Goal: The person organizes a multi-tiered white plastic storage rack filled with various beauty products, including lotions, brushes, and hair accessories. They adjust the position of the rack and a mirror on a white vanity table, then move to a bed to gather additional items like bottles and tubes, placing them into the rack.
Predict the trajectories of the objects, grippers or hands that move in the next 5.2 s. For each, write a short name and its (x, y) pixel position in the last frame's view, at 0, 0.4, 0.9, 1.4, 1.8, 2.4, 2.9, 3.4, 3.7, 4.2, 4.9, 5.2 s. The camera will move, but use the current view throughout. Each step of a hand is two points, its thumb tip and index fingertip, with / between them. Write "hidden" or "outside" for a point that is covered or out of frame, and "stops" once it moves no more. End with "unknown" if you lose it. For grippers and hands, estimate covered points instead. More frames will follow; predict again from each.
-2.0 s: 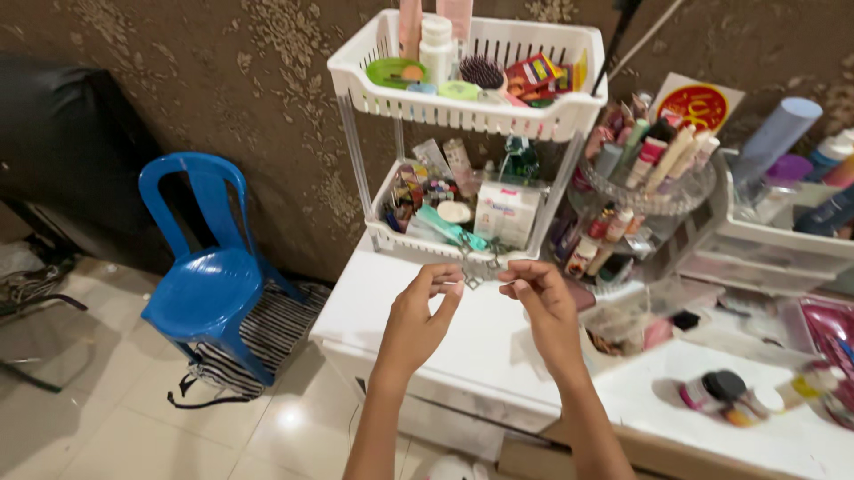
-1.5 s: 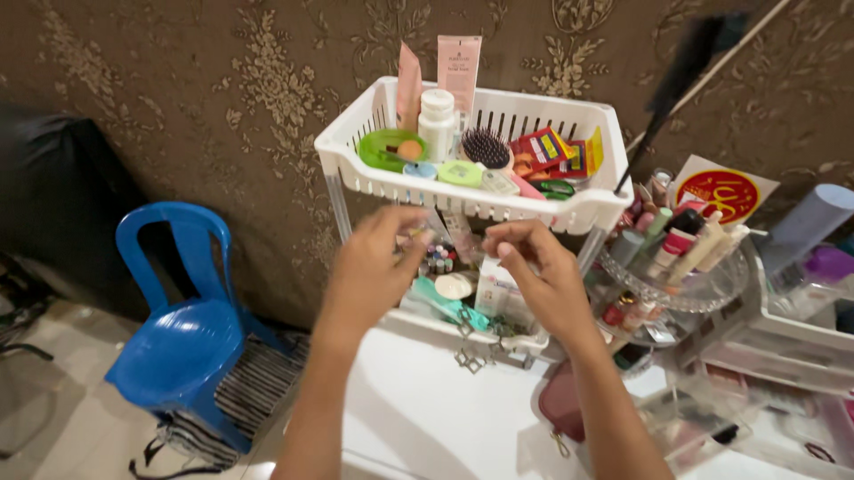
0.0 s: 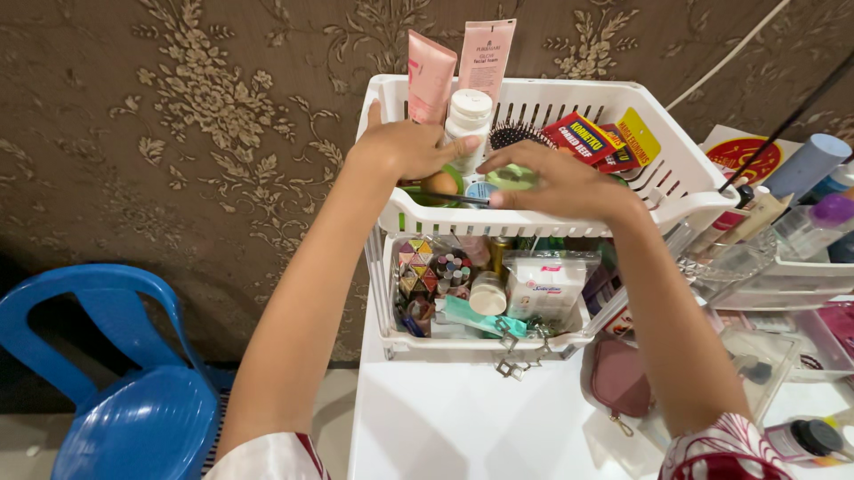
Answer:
plain pink tube: (430, 77) (430, 77) (439, 81) (440, 68) (430, 74) (433, 74) hidden hidden hidden hidden (447, 42) (449, 31)
pink tube with red fruit print: (486, 60) (486, 60) (486, 60) (486, 65) (458, 68) (456, 70) (458, 83) (457, 76) (456, 72) (458, 79) (460, 77) (468, 62)
white pill bottle: (467, 128) (467, 128) (467, 128) (467, 128) (467, 128) (467, 128) (480, 144) (429, 146) (441, 134) stops
pink hairbrush: (523, 141) (523, 141) (523, 141) (523, 141) (523, 141) (523, 141) (523, 141) (523, 141) (523, 141) (550, 158) (634, 140) (632, 130)
left hand: (475, 142)/(434, 160) (465, 137)/(433, 158) (442, 95)/(423, 10) (450, 99)/(431, 22) (447, 103)/(418, 34) (430, 96)/(425, 7) (461, 81)/(481, 12) (466, 60)/(474, 8) (479, 104)/(477, 1) (456, 130)/(483, 6) (480, 116)/(486, 8) (491, 99)/(491, 1)
right hand: (494, 200)/(483, 173) (501, 207)/(488, 187) (512, 66)/(527, 6) (467, 54)/(493, 27) (460, 49)/(453, 5) (469, 24)/outside (485, 143)/(482, 96) (444, 133)/(455, 102) (496, 116)/(500, 105) (521, 164)/(543, 136) (626, 102)/(658, 66) (627, 107)/(644, 74)

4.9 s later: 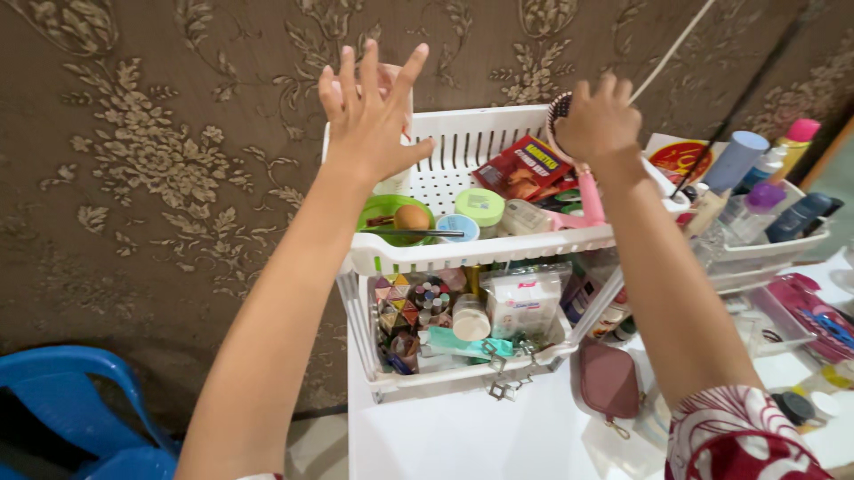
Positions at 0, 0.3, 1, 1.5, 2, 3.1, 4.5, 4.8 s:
plain pink tube: (388, 85) (388, 74) (363, 97) stops
pink tube with red fruit print: (404, 115) (410, 100) (406, 88) stops
pink hairbrush: (574, 153) (571, 146) (586, 134) (586, 134) (586, 134) (586, 134) (570, 120) (584, 123)
black-capped bottle with pink label: (793, 408) (793, 408) (793, 408) (793, 408) hidden outside (427, 163) (427, 163)
red and yellow corned beef packets: (524, 169) (524, 169) (524, 169) (524, 169) (524, 169) (524, 169) (524, 169) (542, 162)
left hand: (429, 148)/(420, 49) (437, 132)/(424, 42) (667, 221)/(671, 177) outside (807, 421)/(819, 390) outside (536, 153)/(515, 105) (544, 200)/(529, 186)
right hand: (561, 120)/(583, 86) (562, 126)/(573, 95) (674, 263)/(682, 236) outside (802, 439)/(813, 406) (820, 431)/(843, 389) (566, 142)/(586, 105) (588, 183)/(611, 111)

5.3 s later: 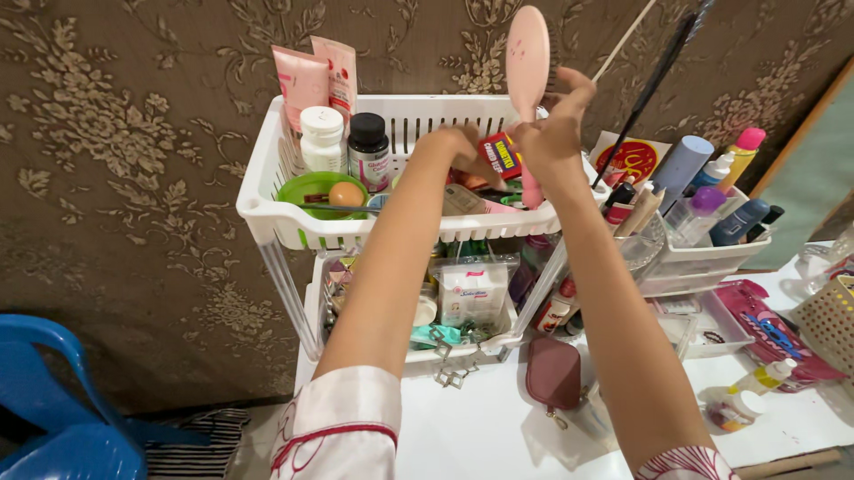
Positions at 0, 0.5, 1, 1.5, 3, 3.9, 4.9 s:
pink hairbrush: (528, 96) (534, 94) (547, 90) (494, 125) (595, 42) (578, 110) (543, 139)
red and yellow corned beef packets: (494, 159) (501, 149) (482, 111) (458, 29) (473, 45) (529, 131) (547, 99)
left hand: (495, 188)/(466, 168) (502, 182)/(475, 130) (493, 140)/(446, 97) (490, 69)/(418, 22) (506, 69)/(447, 52) (549, 152)/(521, 95) (501, 161)/(497, 159)
right hand: (527, 122)/(569, 69) (521, 123)/(572, 74) (534, 118)/(586, 73) (507, 163)/(503, 117) (581, 30)/(627, 1) (568, 134)/(597, 101) (555, 156)/(579, 112)

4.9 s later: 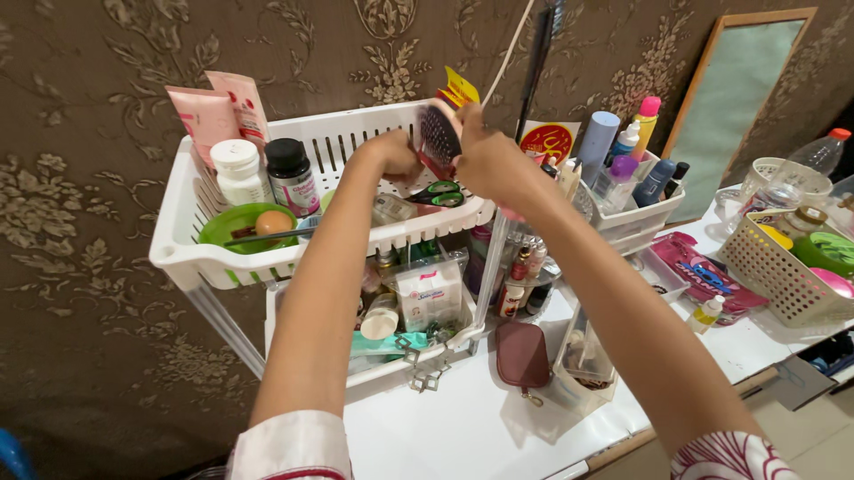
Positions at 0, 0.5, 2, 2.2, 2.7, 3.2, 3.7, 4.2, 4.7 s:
pink hairbrush: (448, 147) (431, 154) (451, 172) stops
red and yellow corned beef packets: (448, 109) (454, 131) stops
clear bottle with white cap: (680, 353) (680, 353) (680, 353) (680, 353) (680, 353) (673, 355) (686, 384) (724, 338) (474, 264)
left hand: (422, 172)/(419, 171) (408, 182)/(406, 185) (558, 262)/(548, 249) (623, 320)/(617, 306) (692, 385)/(670, 356) (668, 380)/(645, 353) (688, 399)/(661, 369) (734, 394)/(687, 340) (474, 343)/(425, 280)
right hand: (458, 161)/(472, 118) (435, 166)/(448, 133) (543, 373)/(542, 345) (599, 383)/(600, 355) (695, 413)/(709, 383) (669, 376)/(700, 351) (672, 381)/(698, 382) (728, 340)/(730, 336) (485, 276)/(486, 241)

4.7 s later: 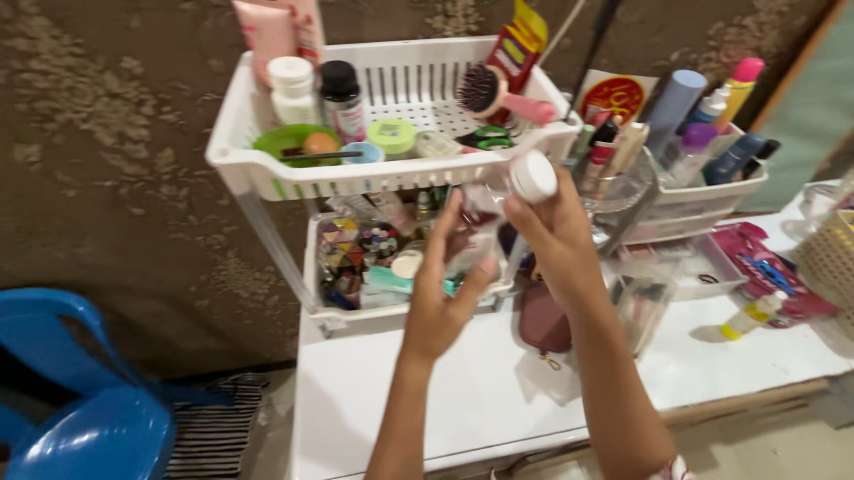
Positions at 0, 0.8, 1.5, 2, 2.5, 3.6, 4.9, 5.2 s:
clear bottle with white cap: (507, 191) (278, 79) (248, 74) (246, 118) (256, 129) hidden hidden (243, 131)
small yellow spray bottle: (751, 316) (751, 316) (751, 316) (751, 316) (751, 316) (751, 316) (772, 328) (714, 329)
left hand: (490, 261)/(454, 195) (314, 204)/(291, 185) (321, 216)/(301, 191) (318, 216)/(297, 194) (323, 214)/(300, 187) (655, 296)/(650, 278) (788, 373)/(767, 331) (727, 380)/(704, 319)
right hand: (515, 202)/(523, 169) (268, 83)/(289, 48) (241, 70)/(257, 22) (239, 122)/(234, 74) (251, 128)/(252, 84) (664, 313)/(660, 300) (757, 328)/(748, 327) (714, 323)/(704, 315)

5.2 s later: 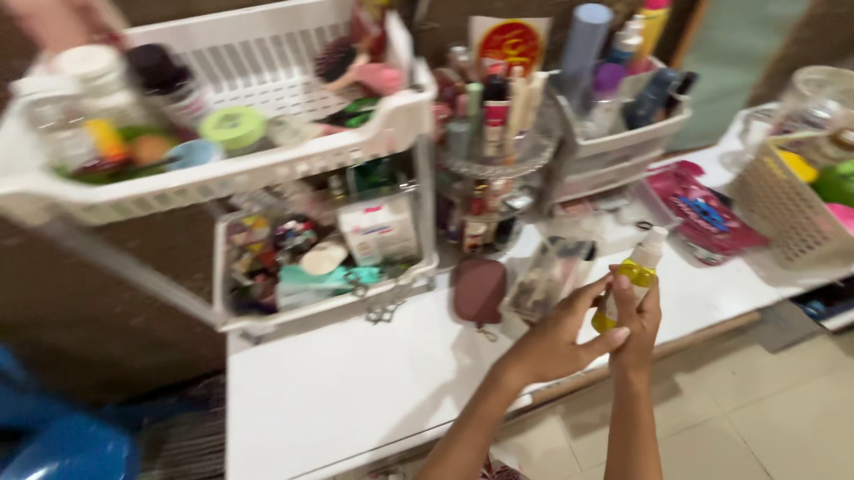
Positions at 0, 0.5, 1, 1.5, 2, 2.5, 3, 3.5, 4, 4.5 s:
small yellow spray bottle: (627, 283) (366, 321) (320, 262) (300, 233) (288, 236) (292, 238) stops
teal plastic packet: (324, 281) (324, 281) (324, 281) (301, 277) (296, 280) (304, 252) (304, 257) (298, 278) (294, 281) (352, 248)
left hand: (625, 338)/(611, 276) (308, 301)/(292, 287) (309, 294)/(289, 272) (289, 284)/(266, 285) (288, 284)/(283, 293) (272, 269)/(288, 264) (283, 313)/(283, 300) (296, 308)/(288, 291) (283, 303)/(280, 280) (278, 308)/(277, 288)
right hand: (623, 278)/(618, 270) (366, 321)/(371, 297) (315, 261)/(329, 237) (312, 240)/(319, 214) (303, 252)/(305, 213) (336, 275)/(326, 257) (327, 268)/(327, 251) (325, 281)/(317, 266) (313, 301)/(316, 272) (351, 273)/(359, 250)

